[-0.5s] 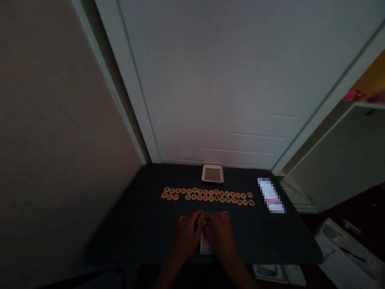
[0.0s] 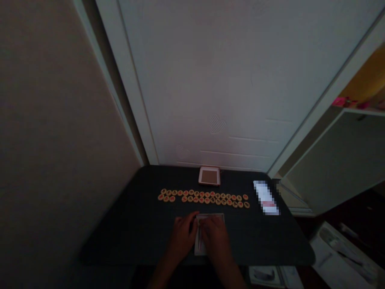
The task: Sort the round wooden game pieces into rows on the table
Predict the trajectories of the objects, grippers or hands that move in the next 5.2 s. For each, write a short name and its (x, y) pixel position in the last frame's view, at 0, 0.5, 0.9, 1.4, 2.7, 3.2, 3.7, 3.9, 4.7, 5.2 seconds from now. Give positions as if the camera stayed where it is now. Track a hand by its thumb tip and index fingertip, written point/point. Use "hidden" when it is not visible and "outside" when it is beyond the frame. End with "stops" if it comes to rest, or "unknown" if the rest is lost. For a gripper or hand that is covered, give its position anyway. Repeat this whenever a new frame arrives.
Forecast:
left hand: (196, 222)/(200, 214) (194, 221)/(199, 214) (195, 222)/(199, 214) (199, 220)/(199, 208) (207, 225)/(212, 212) (206, 222)/(211, 213) (205, 222)/(208, 208) (205, 225)/(209, 208) (174, 199)/(173, 198) (159, 191)/(158, 190)
right hand: (205, 227)/(200, 226) (205, 227)/(200, 225) (206, 226)/(199, 223) (228, 229)/(226, 223) (228, 224)/(226, 217) (231, 220)/(227, 216) (232, 221)/(228, 217) (231, 221)/(228, 217) (231, 223)/(228, 218) (229, 223)/(227, 219)

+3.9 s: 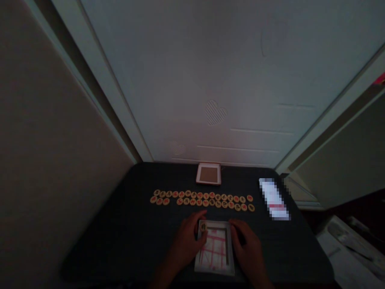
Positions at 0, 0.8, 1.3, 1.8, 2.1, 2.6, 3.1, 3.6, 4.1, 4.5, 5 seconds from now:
round wooden game piece: (157, 193) (157, 193) (157, 193) (157, 191) (156, 189) (155, 187) (154, 186) (156, 184) (207, 218) (219, 228) (234, 217)
left hand: (203, 232)/(207, 213) (167, 205)/(166, 202) (152, 193)/(151, 190) (157, 187)/(156, 188) (155, 185)/(154, 187) (158, 187)/(155, 187) (157, 186)/(156, 187) (160, 184)/(158, 181) (204, 222)/(206, 214) (220, 234)/(218, 227) (203, 231)/(207, 221)
right hand: (233, 230)/(229, 224) (233, 233)/(229, 226) (231, 233)/(228, 226) (233, 231)/(230, 227) (235, 230)/(232, 226) (235, 229)/(232, 226) (234, 230)/(231, 226) (234, 229)/(231, 226) (236, 232)/(233, 226) (223, 234)/(219, 229) (235, 225)/(231, 221)

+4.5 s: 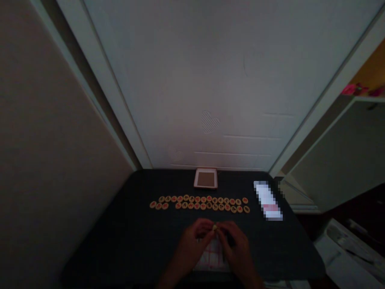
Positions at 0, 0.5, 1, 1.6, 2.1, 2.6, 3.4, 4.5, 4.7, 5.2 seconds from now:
round wooden game piece: (215, 228) (230, 218) (229, 218) (214, 221) (220, 219) (216, 220) (209, 227) (206, 229) stops
left hand: (216, 234)/(215, 227) (201, 233)/(205, 224) (199, 232)/(203, 222) (200, 229)/(204, 223) (202, 226)/(205, 221) (213, 223)/(214, 219) (205, 232)/(206, 224) (206, 231)/(207, 227) (206, 232)/(210, 227) (209, 237)/(210, 226)
right hand: (219, 234)/(216, 229) (231, 226)/(227, 222) (231, 225)/(228, 222) (216, 226)/(213, 224) (220, 225)/(219, 216) (217, 227)/(217, 219) (211, 234)/(208, 223) (210, 237)/(205, 227) (210, 235)/(207, 227) (214, 231)/(210, 229)

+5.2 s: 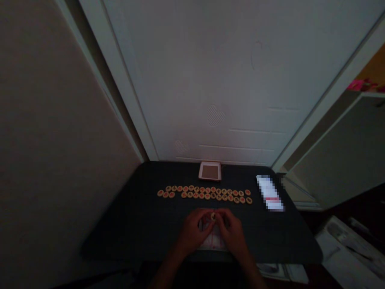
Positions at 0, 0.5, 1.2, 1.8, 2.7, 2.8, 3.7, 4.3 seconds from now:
left hand: (213, 223)/(214, 213) (213, 223)/(214, 214) (211, 218)/(213, 214) (210, 219)/(211, 215) (211, 219)/(210, 218) (211, 219)/(210, 218) (199, 227)/(201, 225) (199, 228)/(202, 227)
right hand: (217, 217)/(214, 215) (217, 217)/(214, 216) (215, 223)/(213, 216) (213, 225)/(210, 216) (212, 226)/(209, 217) (212, 225)/(210, 216) (217, 221)/(216, 213) (215, 223)/(211, 219)

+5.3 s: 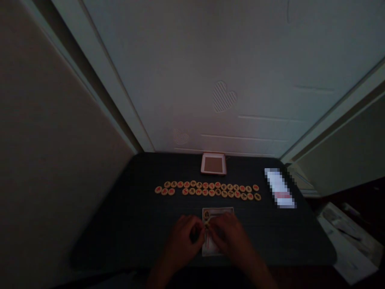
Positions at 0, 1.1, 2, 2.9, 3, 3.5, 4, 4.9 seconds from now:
left hand: (200, 230)/(202, 233) (202, 229)/(203, 231) (201, 225)/(202, 226) (208, 203)/(209, 204) (216, 197)/(218, 197) (237, 186)/(238, 186) (236, 182)/(236, 181) (237, 183)/(241, 179)
right hand: (212, 230)/(209, 228) (213, 231)/(209, 229) (217, 229)/(211, 223) (244, 223)/(241, 220) (245, 222)/(241, 219) (247, 221)/(242, 220) stops

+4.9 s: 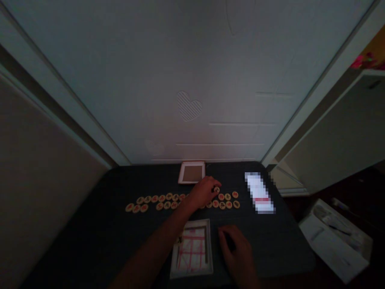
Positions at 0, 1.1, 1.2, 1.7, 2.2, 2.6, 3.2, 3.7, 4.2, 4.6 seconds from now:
round wooden game piece: (217, 189) (188, 234) (189, 240) (194, 243) (213, 227) (214, 224) (215, 225) (195, 240) (192, 245) (192, 241)
left hand: (217, 193)/(221, 188) (188, 238)/(189, 233) (187, 243)/(188, 238) (181, 246)/(184, 244) (176, 243)/(178, 242) (176, 241)/(179, 241) (176, 241)/(179, 239) (188, 249)/(190, 243) (189, 250)/(194, 243) (176, 243)/(182, 235)
right hand: (222, 235)/(218, 233) (213, 245)/(209, 240) (202, 254)/(199, 244) (196, 253)/(192, 247) (213, 233)/(213, 228) (213, 232)/(212, 228) (215, 230)/(213, 226) (197, 250)/(192, 241) (193, 259)/(186, 246) (194, 253)/(189, 244)

